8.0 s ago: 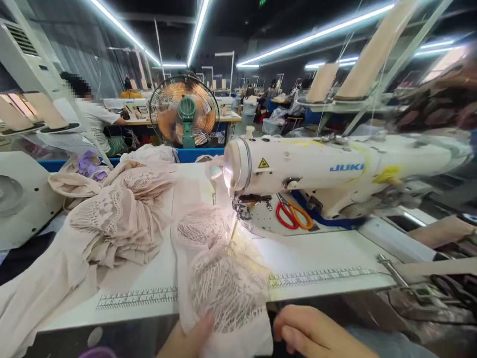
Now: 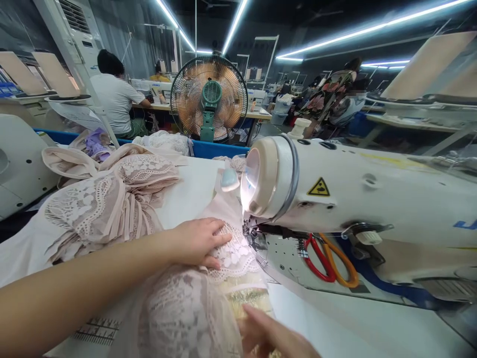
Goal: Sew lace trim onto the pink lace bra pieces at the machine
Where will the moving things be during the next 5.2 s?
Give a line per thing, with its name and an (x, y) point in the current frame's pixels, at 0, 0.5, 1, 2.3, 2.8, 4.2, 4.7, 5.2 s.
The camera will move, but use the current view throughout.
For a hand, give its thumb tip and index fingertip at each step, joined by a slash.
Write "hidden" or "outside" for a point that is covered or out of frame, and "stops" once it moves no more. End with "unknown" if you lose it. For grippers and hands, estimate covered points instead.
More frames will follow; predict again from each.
pink lace bra piece: (205, 278) (209, 279) (204, 267) (210, 246) (208, 250) (221, 266) (228, 262) (228, 255)
left hand: (218, 270)/(231, 239) (239, 314)/(241, 289) (232, 274)/(247, 274) (232, 238)/(238, 238) (234, 231)/(235, 235) (236, 231)/(235, 234) (224, 256)/(231, 248) (217, 284)/(223, 229)

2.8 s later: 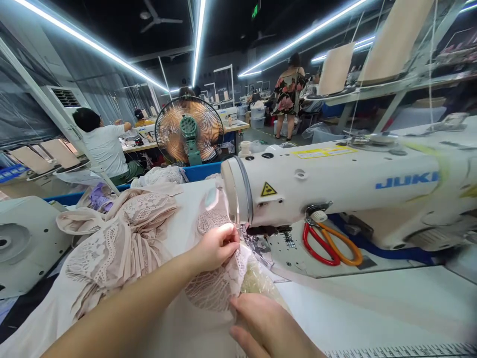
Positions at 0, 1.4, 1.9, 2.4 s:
pink lace bra piece: (215, 268) (233, 281) (238, 276) (237, 269)
left hand: (235, 243)/(235, 247) (239, 243)/(239, 247) (232, 270)/(239, 261) (233, 300)/(227, 244)
right hand: (241, 324)/(232, 310) (269, 280)/(261, 285) (288, 312)/(270, 307) (272, 295)/(261, 284)

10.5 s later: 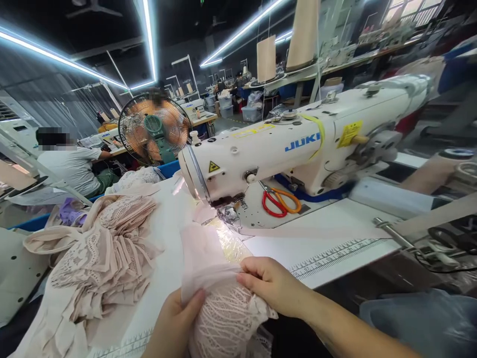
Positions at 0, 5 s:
pink lace bra piece: (222, 303) (226, 321)

